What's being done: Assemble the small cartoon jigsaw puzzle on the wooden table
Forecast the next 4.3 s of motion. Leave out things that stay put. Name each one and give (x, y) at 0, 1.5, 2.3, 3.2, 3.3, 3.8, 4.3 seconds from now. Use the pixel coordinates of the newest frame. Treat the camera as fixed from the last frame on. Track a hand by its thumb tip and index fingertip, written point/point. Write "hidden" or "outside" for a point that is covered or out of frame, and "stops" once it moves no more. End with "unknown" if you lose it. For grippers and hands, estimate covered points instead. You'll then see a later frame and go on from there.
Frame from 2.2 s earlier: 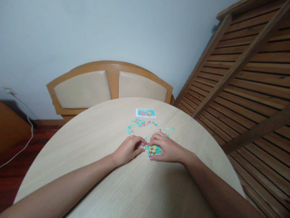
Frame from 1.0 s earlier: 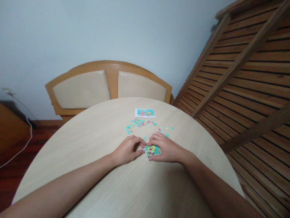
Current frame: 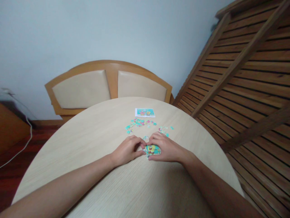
left hand: (145, 153)/(145, 148) (144, 144)/(146, 141) (141, 144)/(143, 140) (146, 146)/(144, 146) (147, 146)/(145, 145) (147, 147)/(146, 147) (147, 153)/(147, 152)
right hand: (149, 161)/(146, 147) (149, 161)/(146, 147) (151, 158)/(148, 145) (150, 155)/(149, 143) stops

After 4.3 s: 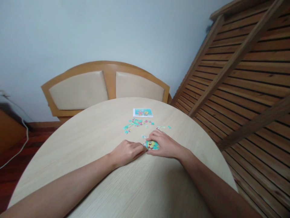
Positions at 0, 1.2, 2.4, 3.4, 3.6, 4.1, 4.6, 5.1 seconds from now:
left hand: (144, 152)/(144, 152) (144, 151)/(145, 149) (139, 143)/(142, 139) (140, 143)/(142, 140) (139, 142)/(141, 139) (140, 143)/(141, 142) stops
right hand: (148, 153)/(146, 142) (148, 154)/(146, 143) (148, 157)/(145, 144) (146, 139)/(144, 130) (147, 140)/(144, 137) (147, 137)/(144, 136) (147, 139)/(148, 136) (145, 137)/(144, 137)

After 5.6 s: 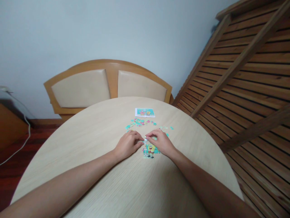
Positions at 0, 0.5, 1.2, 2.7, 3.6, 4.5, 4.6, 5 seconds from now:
right hand: (146, 138)/(146, 138) (145, 137)/(144, 137) (145, 141)/(142, 137) (145, 139)/(144, 141) (169, 129)/(164, 129) (163, 138)/(161, 138) stops

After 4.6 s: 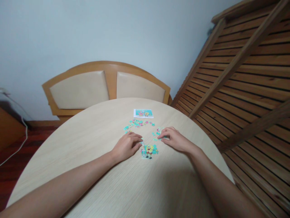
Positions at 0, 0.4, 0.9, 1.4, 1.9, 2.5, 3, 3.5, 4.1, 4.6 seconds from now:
small teal and white puzzle piece: (160, 138) (160, 138) (158, 139) (159, 139) (158, 140) (146, 139) stops
right hand: (162, 139)/(159, 139) (160, 140)/(161, 138) (159, 141)/(158, 138) (160, 141)/(159, 139) (159, 142)/(158, 139) (147, 139)/(146, 138) (146, 138)/(144, 139) (146, 138)/(145, 140) (146, 141)/(143, 141) (150, 136)/(150, 127)

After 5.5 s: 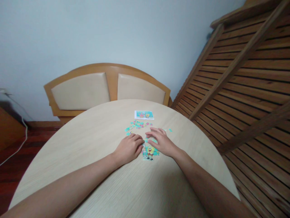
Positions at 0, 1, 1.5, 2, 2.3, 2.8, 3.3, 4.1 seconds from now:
small teal puzzle piece: hidden (153, 139) (147, 140) (144, 140) (145, 140) (144, 142) (145, 141) (148, 139)
left hand: (143, 146)/(145, 144) (142, 146)/(145, 143) (143, 142)/(144, 142) (143, 139)/(143, 143) (143, 140)/(143, 143) (143, 139)/(142, 145) (143, 139)/(142, 144) (141, 145)/(145, 140)
right hand: (149, 141)/(146, 135) (153, 142)/(153, 140) (148, 139)/(146, 139) (144, 141)/(143, 141) (145, 139)/(145, 141) (146, 141)/(143, 140) (146, 141)/(146, 140) (149, 141)/(147, 138)

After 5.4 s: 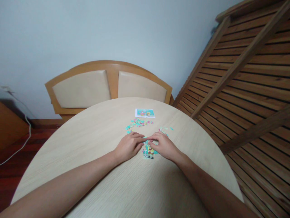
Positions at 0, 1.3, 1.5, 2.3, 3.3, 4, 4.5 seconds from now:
left hand: (143, 144)/(149, 141) (143, 144)/(148, 144) (144, 145)/(148, 144) (141, 145)/(145, 143) (130, 132)/(132, 131) (135, 137)/(140, 127) (132, 134)/(139, 127)

